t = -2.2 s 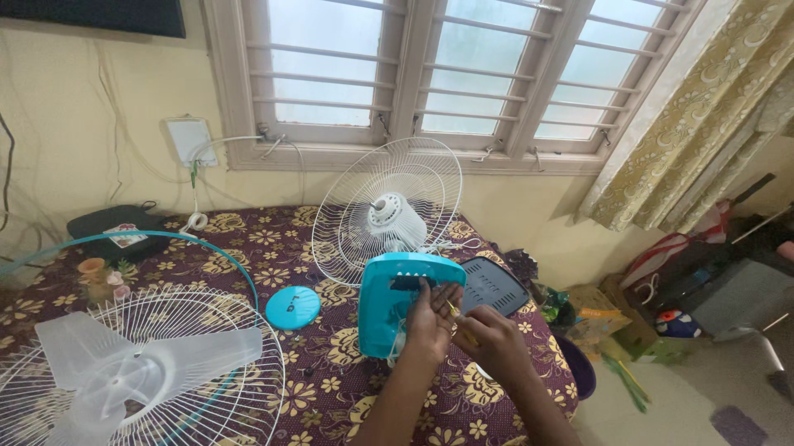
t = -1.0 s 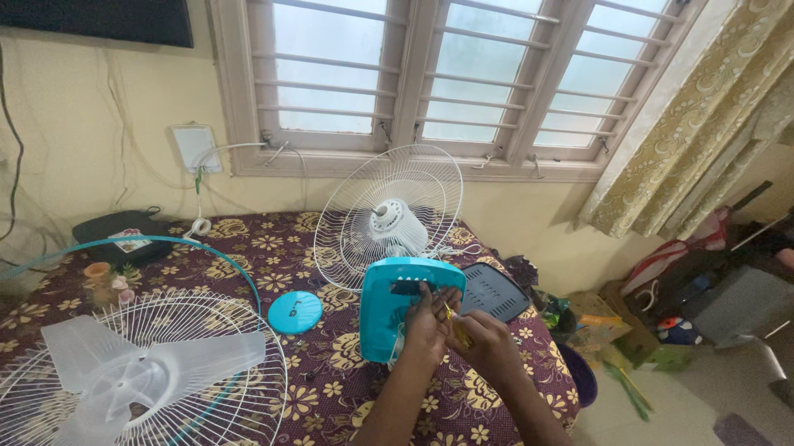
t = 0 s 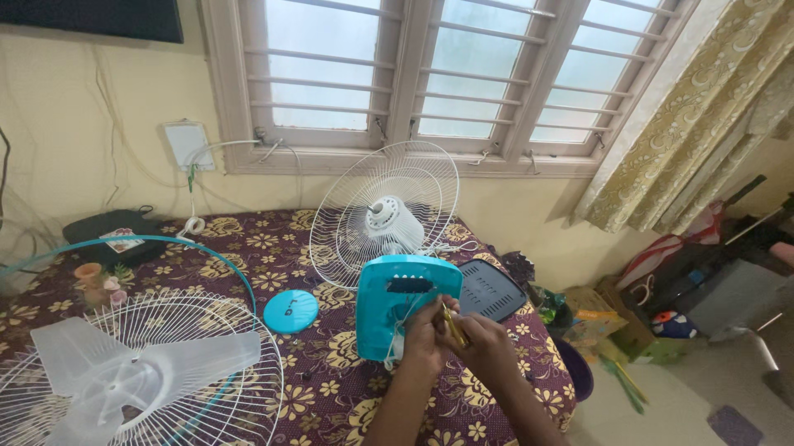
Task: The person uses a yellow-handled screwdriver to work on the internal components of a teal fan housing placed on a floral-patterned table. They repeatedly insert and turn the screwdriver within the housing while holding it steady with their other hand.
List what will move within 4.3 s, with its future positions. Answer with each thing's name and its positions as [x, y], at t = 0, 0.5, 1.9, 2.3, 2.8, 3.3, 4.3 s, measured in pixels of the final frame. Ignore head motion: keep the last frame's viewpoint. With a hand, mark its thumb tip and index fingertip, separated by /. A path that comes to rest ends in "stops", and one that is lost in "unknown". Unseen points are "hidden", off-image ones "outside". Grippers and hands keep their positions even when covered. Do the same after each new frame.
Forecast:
yellow-handled screwdriver: [453, 326] [455, 322] [399, 391] [360, 401] [340, 391] [337, 392] [335, 401]
left hand: [437, 296]/[445, 299] [436, 292]/[441, 296] [310, 397]/[311, 384] [303, 412]/[305, 391] [298, 420]/[301, 392] [300, 429]/[307, 395] [301, 419]/[307, 390]
right hand: [442, 336]/[453, 320] [444, 324]/[457, 319] [377, 403]/[375, 393] [342, 418]/[340, 404] [325, 408]/[327, 396] [337, 418]/[328, 401] [328, 428]/[337, 410]

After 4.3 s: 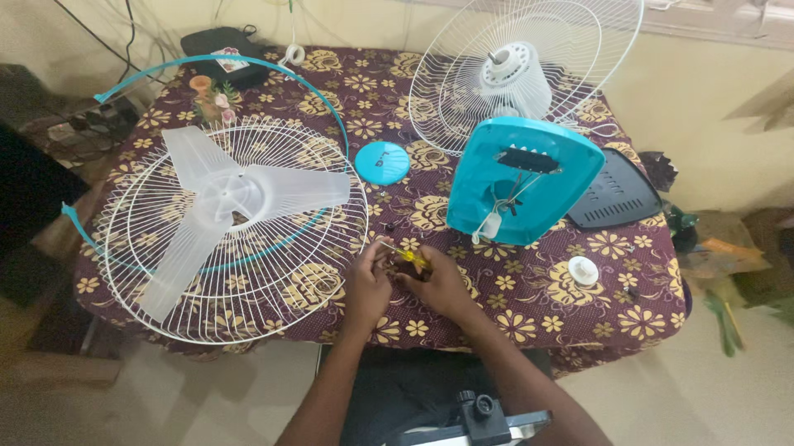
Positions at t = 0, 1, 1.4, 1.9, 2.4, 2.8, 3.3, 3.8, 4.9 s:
yellow-handled screwdriver: [411, 258] [409, 255] [407, 253] [409, 253] [459, 235] [538, 217] [565, 204] [546, 193] [535, 183]
left hand: [378, 265]/[386, 241] [385, 261]/[396, 239] [383, 256]/[394, 235] [383, 255]/[394, 235] [405, 240]/[405, 224] [478, 191]/[474, 176] [487, 163]/[486, 147] [492, 167]/[495, 157] [494, 166]/[492, 162]
right hand: [401, 279]/[412, 266] [398, 277]/[414, 265] [397, 271]/[413, 267] [400, 267]/[412, 266] [428, 240]/[434, 233] [504, 206]/[511, 206] [531, 190]/[544, 209] [516, 182]/[526, 182] [505, 171]/[515, 183]

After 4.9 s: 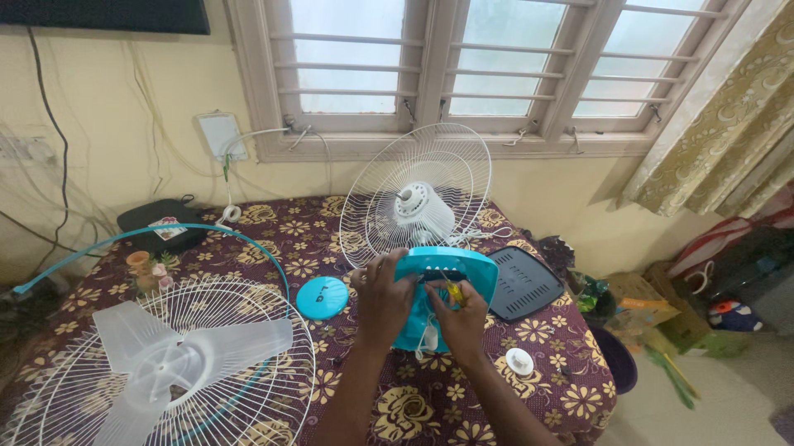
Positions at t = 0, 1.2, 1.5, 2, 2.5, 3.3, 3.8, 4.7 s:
yellow-handled screwdriver: [454, 292] [443, 287] [442, 285] [440, 284] [424, 304] [425, 307] [428, 304] [437, 309]

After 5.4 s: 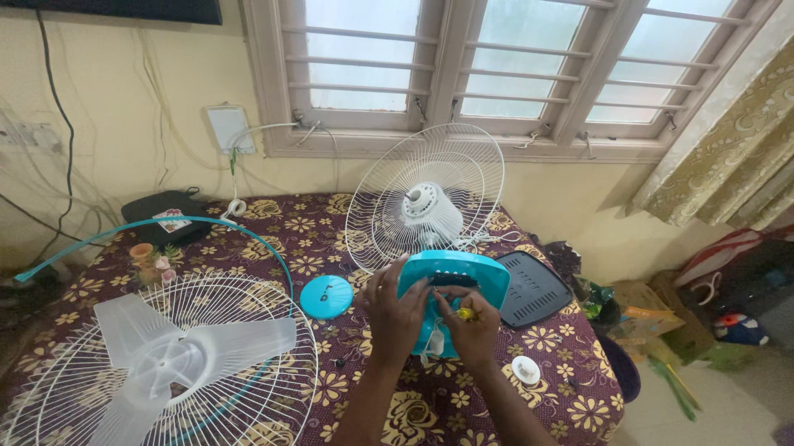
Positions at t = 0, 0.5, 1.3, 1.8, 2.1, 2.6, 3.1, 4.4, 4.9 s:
yellow-handled screwdriver: [465, 313] [460, 311] [463, 303] [460, 299] [459, 294] [463, 284] [464, 284] [475, 321] [457, 328]
right hand: [439, 298]/[462, 314] [435, 295]/[457, 313] [438, 294]/[449, 305] [434, 291]/[442, 294] [431, 290]/[437, 289] [431, 284]/[445, 291] [434, 287]/[447, 295] [475, 318]/[478, 312] [448, 330]/[457, 317]

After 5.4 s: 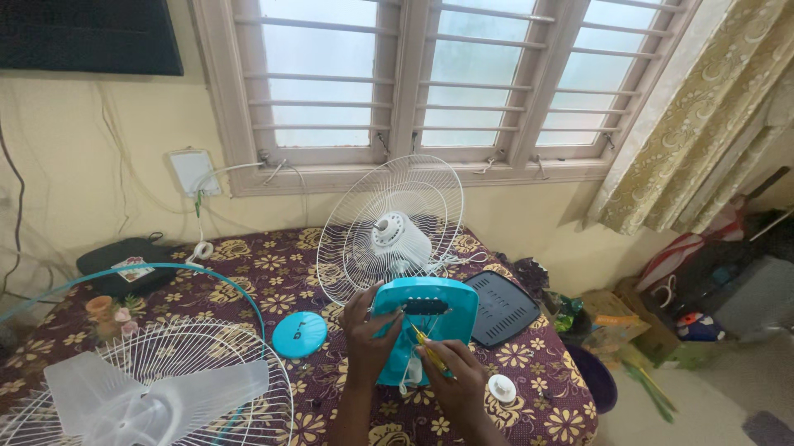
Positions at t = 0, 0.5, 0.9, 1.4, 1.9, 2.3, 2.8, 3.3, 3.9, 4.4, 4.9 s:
yellow-handled screwdriver: [428, 348] [424, 347] [423, 345] [421, 343] [420, 345] [421, 343] [419, 341] [419, 343] [413, 345] stops
right hand: [420, 353]/[427, 339] [416, 353]/[423, 342] [416, 352]/[423, 339] [414, 353]/[420, 339] [413, 353]/[419, 338] [415, 349]/[421, 336] [414, 350]/[421, 336] [408, 345]/[423, 342] [404, 357]/[415, 342] [409, 348]/[423, 343] [407, 360]/[415, 340]

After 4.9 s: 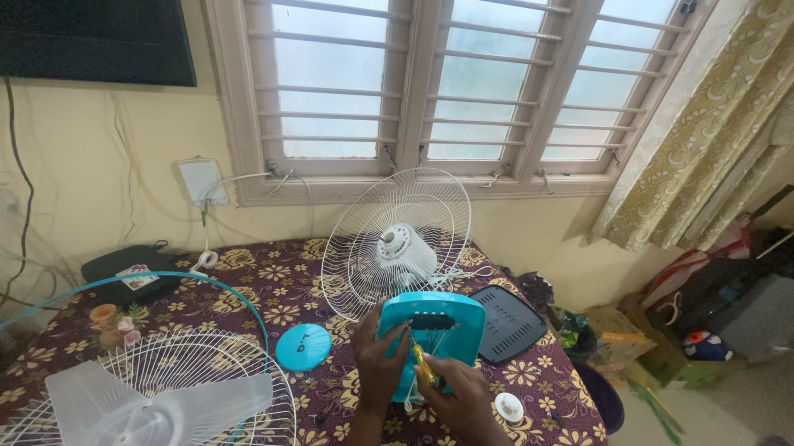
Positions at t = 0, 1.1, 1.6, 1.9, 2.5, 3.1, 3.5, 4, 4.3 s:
right hand: [415, 376]/[423, 356] [418, 379]/[422, 354] [414, 372]/[432, 372] [413, 369]/[429, 369] [419, 371]/[428, 355] [420, 367]/[433, 351] [424, 379]/[427, 359] [414, 380]/[429, 368] [415, 373]/[431, 370]

